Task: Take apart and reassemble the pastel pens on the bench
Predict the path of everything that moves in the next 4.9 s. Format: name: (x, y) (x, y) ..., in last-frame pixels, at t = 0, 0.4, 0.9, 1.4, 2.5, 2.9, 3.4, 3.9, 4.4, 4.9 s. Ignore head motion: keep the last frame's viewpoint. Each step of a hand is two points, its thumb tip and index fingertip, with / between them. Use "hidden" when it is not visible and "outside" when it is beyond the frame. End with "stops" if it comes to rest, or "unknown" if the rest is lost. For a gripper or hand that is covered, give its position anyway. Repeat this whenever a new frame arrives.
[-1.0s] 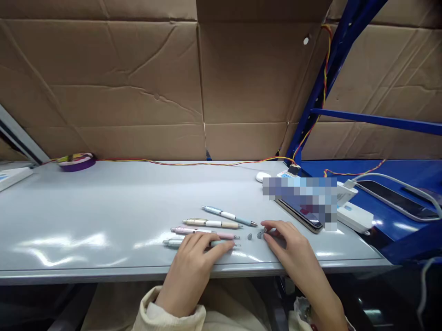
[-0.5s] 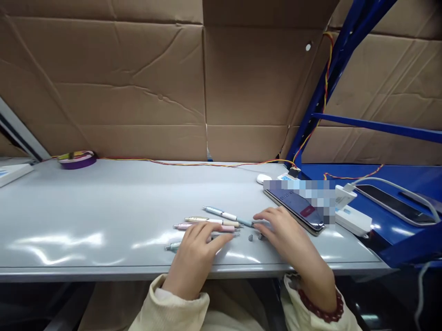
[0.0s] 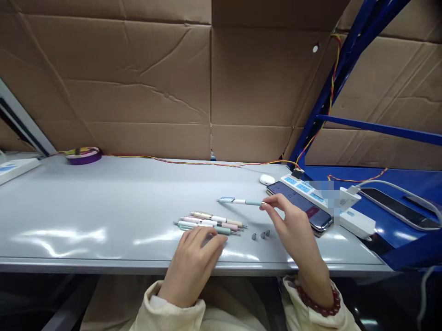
light blue pen: (240, 201) (225, 265) (211, 255) (215, 248) (213, 245) (212, 246) (205, 249) (198, 250) stops
silver cone pen tip: (264, 204) (266, 273) (245, 255) (248, 247) (247, 246) (247, 249) (246, 245) (261, 241) (272, 227) (272, 225)
left hand: (217, 243)/(227, 240) (232, 264)/(238, 271) (220, 255)/(229, 249) (222, 246)/(237, 241) (227, 243)/(236, 243) (239, 247)/(230, 249) (233, 243)/(226, 250) (225, 239)/(222, 245) (227, 240)/(223, 248) (227, 240)/(223, 249)
right hand: (266, 205)/(265, 206) (271, 281)/(263, 274) (244, 257)/(239, 257) (251, 246)/(249, 255) (248, 246)/(244, 249) (249, 248)/(245, 250) (247, 248)/(245, 247) (263, 241)/(262, 245) (271, 216)/(281, 235) unknown

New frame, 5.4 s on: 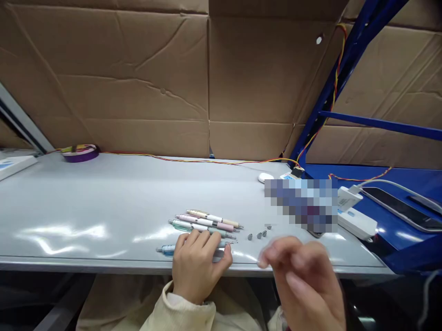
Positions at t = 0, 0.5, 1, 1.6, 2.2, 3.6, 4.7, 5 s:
light blue pen: (193, 250) (193, 250) (199, 247) (203, 246) (205, 235) (204, 235) (206, 238) (206, 238)
left hand: (223, 240)/(217, 250) (223, 241)/(217, 249) (225, 248)/(219, 253) (225, 256)/(227, 252) (218, 235)/(219, 213) (221, 237)/(218, 212) (217, 246)/(217, 216) (216, 249)/(215, 227)
right hand: (278, 281)/(268, 280) (264, 243)/(258, 242) (240, 255)/(231, 251) (238, 260)/(228, 246) (270, 235)/(261, 230) (230, 247)/(225, 224) (263, 233)/(250, 224) (253, 235)/(246, 224)

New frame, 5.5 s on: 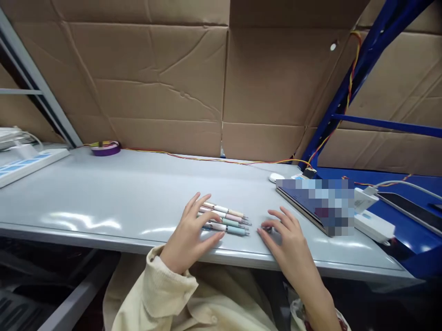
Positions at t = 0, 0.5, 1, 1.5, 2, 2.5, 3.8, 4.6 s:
silver cone pen tip: (267, 228) (267, 228) (275, 228) (272, 226) (279, 227) (261, 225) (256, 228) (252, 231)
left hand: (220, 230)/(220, 224) (217, 229)/(217, 229) (216, 225)/(216, 225) (216, 226)/(215, 226) (217, 224)/(216, 224) (218, 226)/(218, 223) (225, 230)/(226, 228) (230, 235)/(228, 233)
right hand: (262, 229)/(262, 231) (267, 228)/(262, 225) (270, 226)/(264, 223) (269, 226)/(264, 222) (279, 231)/(276, 227) (265, 224)/(260, 221) (260, 229)/(253, 227) (256, 234)/(249, 232)

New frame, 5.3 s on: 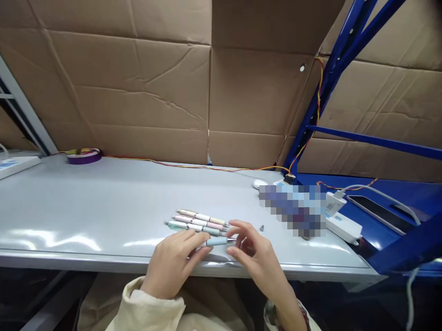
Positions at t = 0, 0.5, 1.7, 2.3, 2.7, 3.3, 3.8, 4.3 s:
light blue pen: (200, 242) (200, 243) (206, 245) (187, 249) (185, 248) (235, 206) stops
silver cone pen tip: (250, 236) (250, 236) (250, 236) (250, 236) (250, 236) (250, 236) (249, 236) (232, 233)
silver cone pen tip: (231, 240) (232, 243) (241, 256) (214, 268) (215, 269) (247, 220) stops
left hand: (208, 245)/(207, 245) (210, 246)/(208, 245) (204, 242)/(198, 231) (160, 223)/(164, 243) (159, 222)/(164, 246) (202, 227)/(210, 223) (202, 233)/(209, 232) (201, 234)/(206, 232)
right hand: (229, 246)/(226, 231) (231, 244)/(227, 241) (243, 247)/(248, 271) (220, 266)/(238, 271) (227, 268)/(227, 264) (252, 216)/(249, 207) (250, 237)/(248, 238) (235, 238)/(229, 234)

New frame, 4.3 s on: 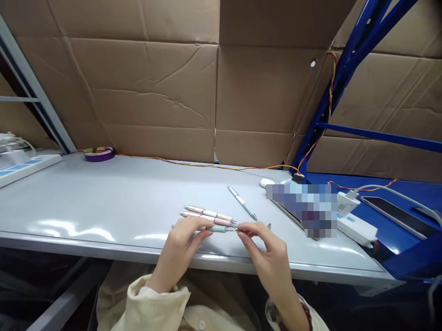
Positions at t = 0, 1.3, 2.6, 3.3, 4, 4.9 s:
mint green pen: (205, 228) (204, 230) (206, 227) (193, 237) (233, 205) (235, 208)
pink pen: (209, 218) (209, 218) (209, 218) (209, 218) (209, 219) (211, 229)
silver cone pen tip: (239, 229) (231, 230) (237, 243) (225, 250) (252, 218) hidden
silver cone pen tip: (264, 234) (264, 234) (264, 234) (264, 234) hidden (246, 230)
left hand: (209, 230)/(213, 228) (211, 233)/(216, 230) (174, 209)/(190, 202) (161, 217)/(173, 239) (215, 224)/(221, 218) (217, 232)/(222, 230)
right hand: (242, 234)/(237, 231) (230, 237)/(229, 231) (230, 243)/(228, 238) (222, 259)/(217, 246) (252, 216)/(252, 212) (248, 233)/(247, 231)

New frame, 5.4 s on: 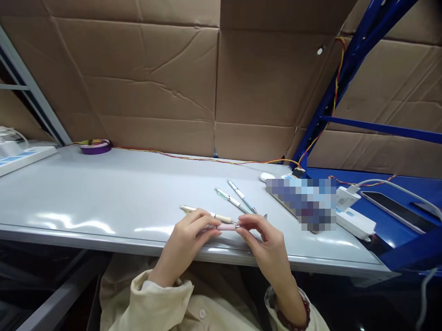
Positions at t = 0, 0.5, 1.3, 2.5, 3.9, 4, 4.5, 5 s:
pink pen: (207, 227) (208, 228) (208, 227) (181, 222) (186, 230) (194, 230) (241, 197) (248, 196)
silver cone pen tip: (239, 226) (237, 228) (239, 228) (210, 238) (219, 245) (228, 248) (269, 215) (254, 211)
left hand: (218, 230)/(222, 228) (216, 229)/(223, 229) (217, 226)/(224, 228) (150, 205)/(167, 226) (153, 211)/(171, 236) (160, 211)/(179, 237) (196, 214)/(189, 190) (206, 215)/(212, 204)
right hand: (240, 228)/(238, 223) (236, 231)/(233, 232) (233, 231)/(233, 225) (274, 231)/(261, 210) (221, 260)/(214, 243) (232, 252)/(227, 250) (268, 222)/(266, 216) (262, 215)/(257, 206)

